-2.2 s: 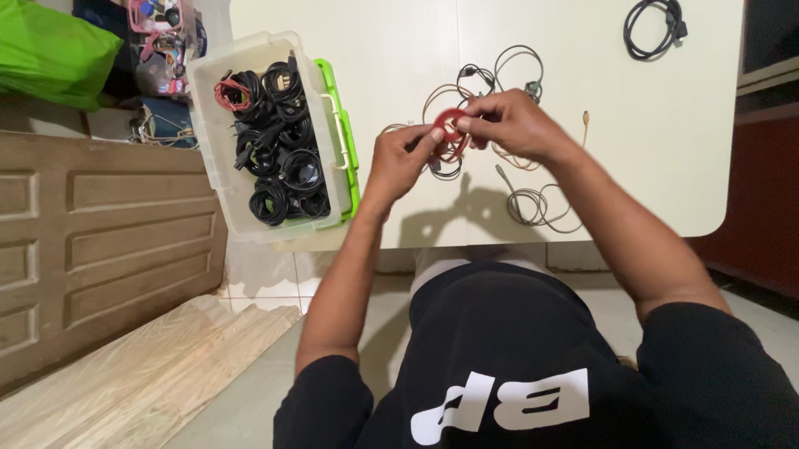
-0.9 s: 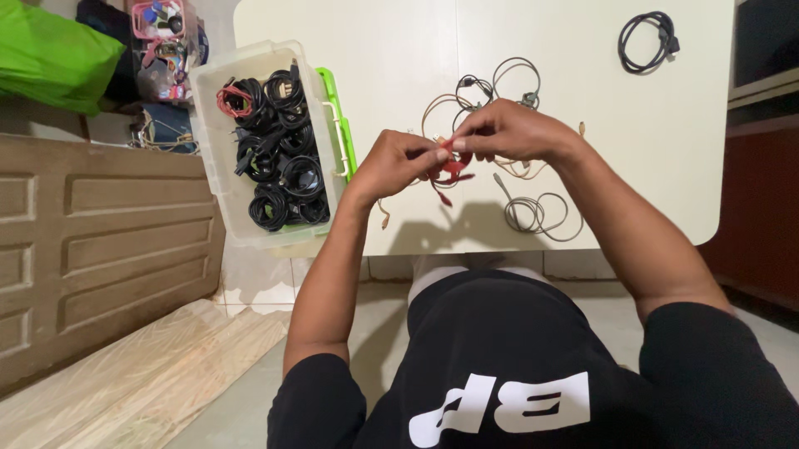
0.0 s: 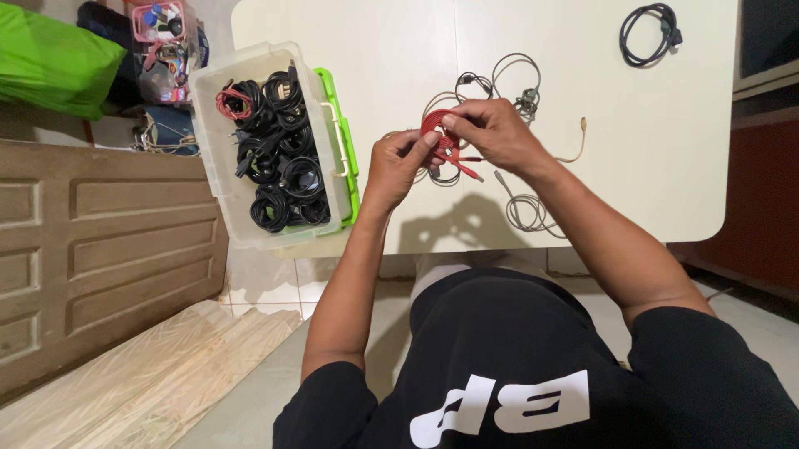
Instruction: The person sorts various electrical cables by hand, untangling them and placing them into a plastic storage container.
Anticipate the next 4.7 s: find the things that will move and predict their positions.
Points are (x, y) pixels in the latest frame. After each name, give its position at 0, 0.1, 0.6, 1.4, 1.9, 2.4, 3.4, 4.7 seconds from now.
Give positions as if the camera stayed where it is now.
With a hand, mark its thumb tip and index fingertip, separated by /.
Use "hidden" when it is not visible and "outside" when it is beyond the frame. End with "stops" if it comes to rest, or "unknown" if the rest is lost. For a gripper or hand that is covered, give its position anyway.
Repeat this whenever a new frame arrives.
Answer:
red flat cable with orange strap: (441, 131) (442, 129) (430, 123) (416, 125) (419, 126) (455, 142) stops
left hand: (435, 136)/(442, 140) (436, 134)/(445, 141) (415, 128)/(430, 135) (403, 132)/(420, 138) (408, 135)/(424, 137) (446, 149)/(455, 151) stops
right hand: (446, 120)/(442, 128) (450, 120)/(442, 130) (469, 139)/(458, 145) (468, 139)/(454, 139) (469, 149)/(467, 144) (473, 135)/(462, 135) (475, 145)/(472, 153) (463, 137)/(465, 133)

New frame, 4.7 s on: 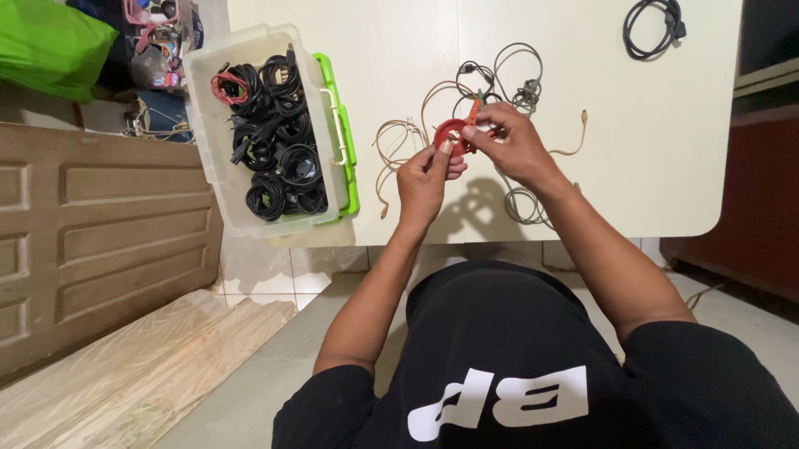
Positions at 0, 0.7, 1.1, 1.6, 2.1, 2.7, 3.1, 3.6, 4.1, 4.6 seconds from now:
red flat cable with orange strap: (453, 137) (447, 131) (454, 133) (454, 131) (455, 132) (456, 133) (466, 137) (479, 141) (460, 127) (448, 118)
left hand: (447, 143)/(458, 148) (443, 140)/(452, 141) (449, 142)/(454, 136) (450, 142)/(454, 134) (453, 144)/(457, 135) (456, 144)/(460, 140) (456, 143)/(467, 147) (463, 147)/(478, 158) (448, 138)/(465, 141) (435, 130)/(451, 131)
right hand: (466, 131)/(468, 127) (467, 139)/(473, 142) (466, 141)/(475, 143) (466, 139)/(476, 144) (465, 139)/(472, 140) (465, 136)/(467, 130) (495, 104)/(494, 105) (479, 139)/(467, 131) (480, 139)/(478, 126) (478, 134)/(467, 139)

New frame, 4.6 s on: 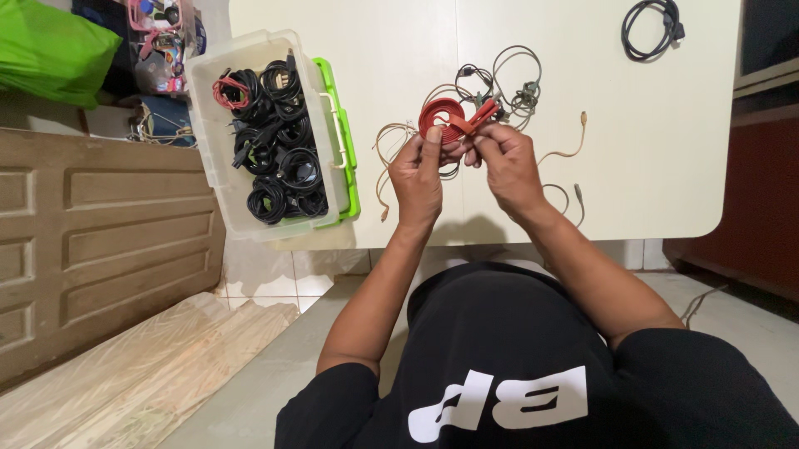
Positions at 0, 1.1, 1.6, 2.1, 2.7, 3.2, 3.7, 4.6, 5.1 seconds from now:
red flat cable with orange strap: (446, 121) (458, 133) (455, 151) (436, 149) (433, 151) (433, 149) (435, 143) (439, 143) (432, 145)
left hand: (433, 132)/(448, 134) (443, 142)/(455, 144) (455, 156)/(462, 157) (457, 157)/(460, 162) (454, 160)/(460, 158) (452, 154)/(457, 160) (454, 145)/(457, 151) (455, 140)/(453, 139) (452, 146)/(457, 150)
right hand: (476, 136)/(465, 142) (471, 134)/(467, 143) (464, 151)/(460, 156) (462, 145)/(458, 155) (467, 139)/(462, 141) (474, 135)/(469, 141) (476, 132)/(470, 137) (464, 138)/(462, 134) (488, 119)/(470, 122)

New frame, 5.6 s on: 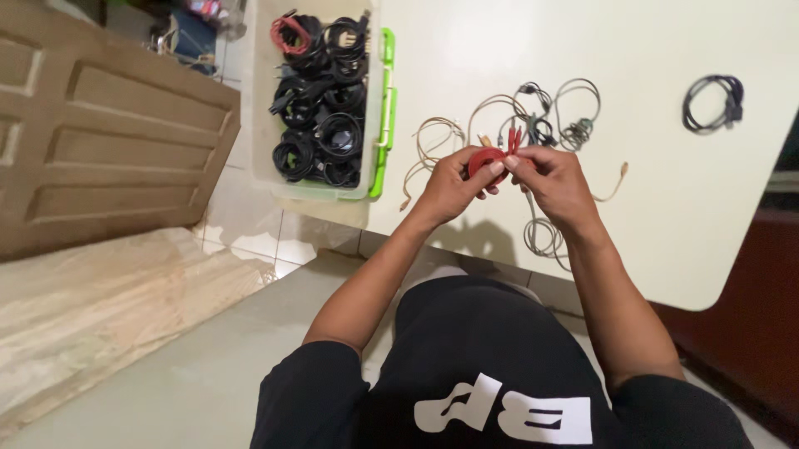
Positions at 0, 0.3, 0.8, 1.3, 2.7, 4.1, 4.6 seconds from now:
red flat cable with orange strap: (488, 162) (464, 152) (282, 97) (272, 155) (276, 140) stops
grey-green USB cable: (577, 127) (577, 127) (577, 127) (577, 127) (564, 31) (494, 98) (501, 102)
left hand: (499, 166)/(501, 162) (472, 155)/(480, 152) (294, 104)/(300, 107) (268, 160)/(263, 161) (499, 58)/(481, 22) (470, 102)/(471, 91) (473, 109)/(462, 77)
right hand: (508, 160)/(504, 167) (489, 146)/(481, 155) (439, 115)/(431, 120) (443, 115)/(439, 125) (587, 35)/(579, 38) (502, 119)/(503, 116) (500, 123)/(499, 124)

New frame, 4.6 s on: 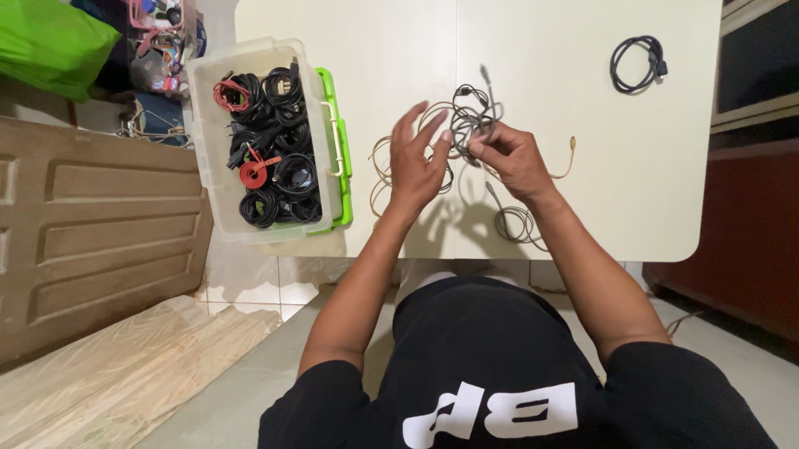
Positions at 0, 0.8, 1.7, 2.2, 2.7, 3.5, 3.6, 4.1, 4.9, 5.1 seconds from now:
grey-green USB cable: (473, 128) (471, 138) (540, 122) (599, 61) (531, 91) (555, 98) (565, 94) (591, 104) (552, 127) (477, 114)
left hand: (448, 134)/(436, 105) (426, 123)/(438, 126) (373, 119)/(380, 116) (417, 162)/(415, 162) (486, 130)/(505, 95) (441, 152)/(435, 154) (423, 155)/(420, 157) (390, 161)/(389, 161) (373, 92)/(363, 87) (431, 90)/(441, 92)
right hand: (475, 147)/(474, 147) (482, 151)/(475, 138) (576, 81)/(564, 106) (676, 39)/(648, 50) (566, 49)/(525, 74) (714, 3)/(690, 17) (746, 3)/(732, 22) (797, 31)/(783, 48) (615, 72)/(591, 78) (509, 120)/(491, 124)

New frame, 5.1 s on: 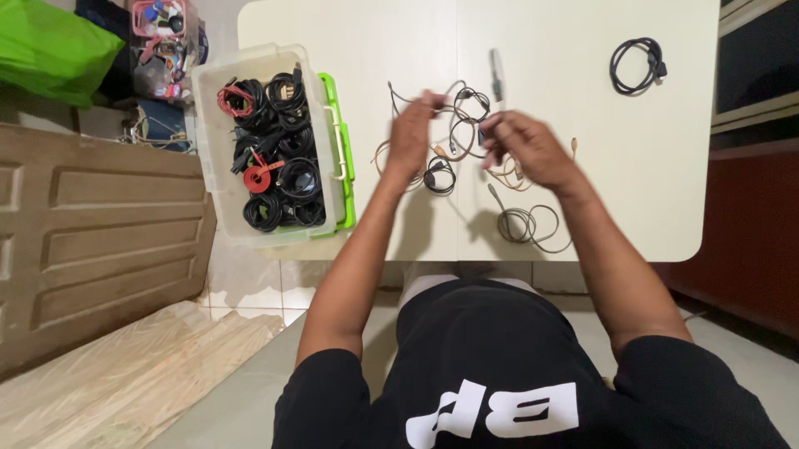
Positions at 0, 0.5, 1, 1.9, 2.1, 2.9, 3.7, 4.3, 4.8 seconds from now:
grey-green USB cable: (468, 118) (462, 121) (521, 92) (479, 157) (522, 119) (481, 165) (468, 188) (534, 94) (473, 181)
left hand: (426, 96)/(436, 98) (466, 147)/(470, 147) (445, 125)/(452, 113) (449, 133)/(453, 126) (471, 146)/(482, 144) (439, 147)/(425, 153) (411, 152)/(421, 141) (480, 187)/(486, 180) (440, 168)/(438, 162)
right hand: (503, 124)/(486, 129) (511, 118)/(497, 120) (626, 82)/(605, 131) (514, 156)/(509, 185) (570, 96)/(558, 135) (515, 162)/(505, 191) (475, 188)/(481, 200) (579, 98)/(549, 118) (475, 190)/(486, 191)

